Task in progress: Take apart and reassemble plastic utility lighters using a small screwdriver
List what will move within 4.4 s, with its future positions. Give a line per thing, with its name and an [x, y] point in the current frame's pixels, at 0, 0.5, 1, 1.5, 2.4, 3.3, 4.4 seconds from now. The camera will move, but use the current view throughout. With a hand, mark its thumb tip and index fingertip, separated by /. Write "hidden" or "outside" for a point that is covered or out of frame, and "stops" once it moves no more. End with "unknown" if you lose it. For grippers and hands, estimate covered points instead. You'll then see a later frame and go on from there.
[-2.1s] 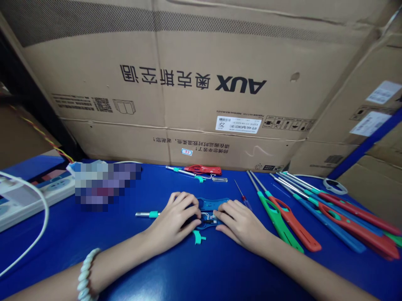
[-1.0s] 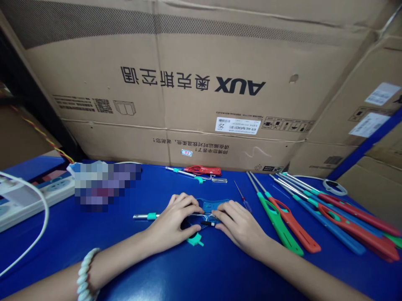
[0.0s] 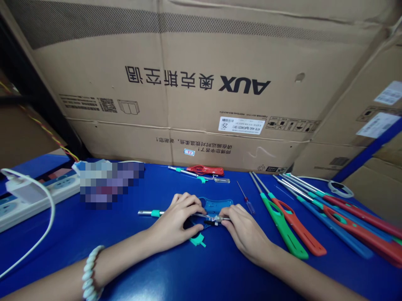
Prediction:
metal lighter tube with green collar and wires: [159, 213] [161, 213] [160, 214] [159, 218] [154, 220] [150, 221] [160, 220]
clear lighter fuel tank: [223, 218] [224, 217] [223, 217] [222, 216] [218, 229] [224, 219] [217, 232]
left hand: [202, 225]/[206, 217] [204, 225]/[204, 217] [199, 215]/[204, 216] [201, 222]/[205, 226] [207, 229]/[207, 225] [197, 220]/[196, 228] [210, 230]/[208, 235]
right hand: [223, 218]/[220, 222] [225, 217]/[222, 221] [226, 217]/[223, 219] [225, 218]/[222, 219] [220, 231]/[216, 230] [230, 215]/[225, 219] [222, 227]/[218, 234]

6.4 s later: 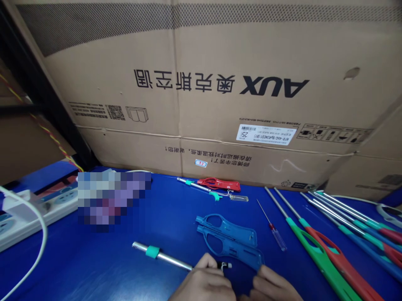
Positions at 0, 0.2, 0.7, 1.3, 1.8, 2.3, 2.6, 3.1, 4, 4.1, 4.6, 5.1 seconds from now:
blue lighter casing half: [231, 230] [231, 230] [231, 230] [231, 230] [232, 231] [233, 236] [235, 240] [243, 239] [233, 227] [238, 228] [251, 255] [237, 212]
blue lighter casing half: [229, 247] [229, 247] [229, 247] [229, 247] [227, 251] [227, 259] [242, 266] [242, 266] [242, 266] [242, 266] [255, 271] [240, 225]
metal lighter tube with green collar and wires: [170, 259] [169, 259] [170, 260] [167, 261] [156, 258] stops
clear lighter fuel tank: hidden hidden hidden [250, 297] [245, 270] [245, 275] [266, 245] [270, 233] [272, 235] [276, 236] [287, 230] [286, 233]
left hand: [234, 299]/outside [236, 297]/outside outside [228, 283]/outside [208, 255]/[211, 268] [212, 262]/[215, 277] [220, 254]/[222, 266] [244, 236]/[242, 238] [228, 235]/[232, 233] [231, 239]/[235, 235] [239, 272]/[241, 264] [225, 220]/[227, 218]

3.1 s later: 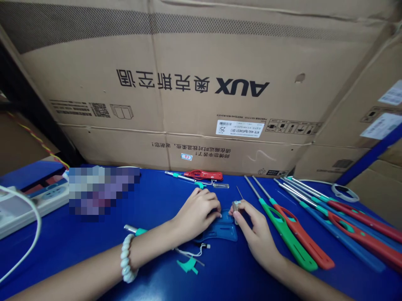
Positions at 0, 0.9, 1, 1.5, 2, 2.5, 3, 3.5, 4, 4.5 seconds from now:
blue lighter casing half: [221, 217] [213, 209] [216, 209] [225, 228] [217, 196] [215, 187] [216, 188] [215, 188] [204, 187] [204, 187]
blue lighter casing half: [217, 232] [217, 232] [217, 232] [226, 237] [218, 206] [216, 195] [217, 193] [216, 193] [204, 192] [204, 192]
metal lighter tube with green collar and wires: [143, 233] [143, 233] [143, 233] [143, 233] [143, 233] [143, 233] [143, 233] [143, 233] [173, 230] [181, 198]
clear lighter fuel tank: [237, 207] [238, 208] [241, 208] [250, 203] [249, 206] [245, 207] [242, 206] [241, 201] [225, 215] [222, 202]
left hand: [220, 214]/[219, 215] [207, 214]/[210, 213] [209, 216]/[212, 214] [214, 240]/[216, 234] [206, 203]/[208, 202] [205, 192]/[207, 191] [206, 194]/[207, 193] [205, 196]/[209, 193] [168, 230]/[172, 231] [180, 196]/[181, 199]
right hand: [234, 210]/[233, 217] [235, 211]/[234, 219] [238, 212]/[236, 218] [244, 202]/[244, 210] [243, 202]/[244, 211] [240, 202]/[241, 211] [238, 203]/[237, 211] [238, 203]/[237, 209] [226, 218]/[222, 214] [227, 216]/[220, 204]

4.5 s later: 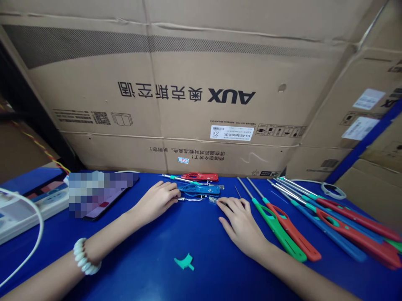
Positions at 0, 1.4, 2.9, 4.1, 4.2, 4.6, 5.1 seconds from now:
metal lighter tube with green collar and wires: [178, 199] [165, 201] stops
green plastic trigger: [185, 263] [195, 206] stops
orange-red utility lighter: [290, 228] [298, 239] [215, 230] [204, 234] [203, 234] [204, 234] [209, 249]
small screwdriver with purple handle: [239, 194] [239, 194] [239, 194] [240, 200] [238, 205] [234, 212] [232, 223]
left hand: [177, 198]/[178, 200] [189, 218]/[197, 217] [187, 212]/[183, 213] [196, 248]/[214, 239] [196, 246]/[214, 239] [195, 244]/[214, 238] [196, 259]/[223, 253]
right hand: [222, 215]/[215, 204] [267, 199]/[269, 202] [223, 235]/[219, 242] [247, 190]/[245, 192] [247, 193]/[242, 198] [237, 208]/[233, 212] [234, 218]/[230, 213]

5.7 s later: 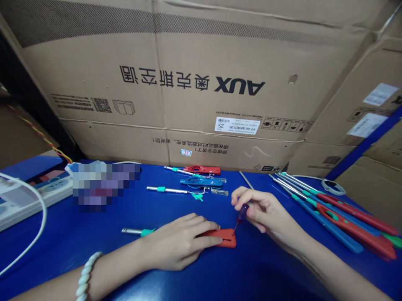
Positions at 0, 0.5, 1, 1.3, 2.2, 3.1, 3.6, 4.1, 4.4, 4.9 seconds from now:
orange-red utility lighter: [214, 237] [214, 237] [214, 236] [214, 236] [214, 236] [213, 236] [214, 236] [208, 226] [206, 222] [207, 223]
small screwdriver with purple handle: [241, 216] [240, 220] [241, 220] [246, 217] [241, 214] [241, 214] [240, 211] [237, 200] [236, 195] [236, 195]
left hand: [200, 246]/[227, 241] [200, 246]/[226, 240] [200, 246]/[225, 241] [200, 245]/[226, 241] [200, 246]/[225, 242] [200, 246]/[225, 242] [199, 246]/[224, 242] [198, 237]/[219, 232] [196, 231]/[216, 226] [197, 232]/[216, 227]
right hand: [243, 208]/[237, 210] [244, 206]/[238, 217] [247, 204]/[239, 220] [249, 220]/[249, 211] [248, 197]/[229, 200] [247, 194]/[238, 204] [246, 196]/[235, 198] [240, 200]/[236, 201] [232, 213]/[229, 211] [227, 220]/[224, 222]

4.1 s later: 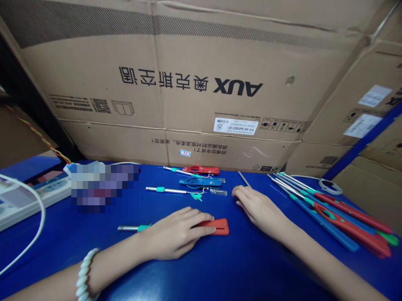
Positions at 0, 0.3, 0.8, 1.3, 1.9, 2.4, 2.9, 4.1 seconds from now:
orange-red utility lighter: [207, 226] [205, 222] [206, 222] [206, 223] [206, 222] [206, 218] [205, 216] [205, 214]
left hand: [197, 237]/[218, 231] [195, 231]/[215, 226] [196, 232]/[215, 226] [195, 232]/[215, 227] [197, 230]/[218, 228] [200, 222]/[195, 226] [197, 220]/[195, 226] [195, 218]/[195, 222]
right hand: [239, 200]/[234, 201] [230, 213]/[228, 211] [226, 219]/[223, 222] [226, 214]/[224, 218] [223, 217]/[220, 211] [221, 225]/[220, 222] [223, 220]/[220, 218] [222, 217]/[222, 217]

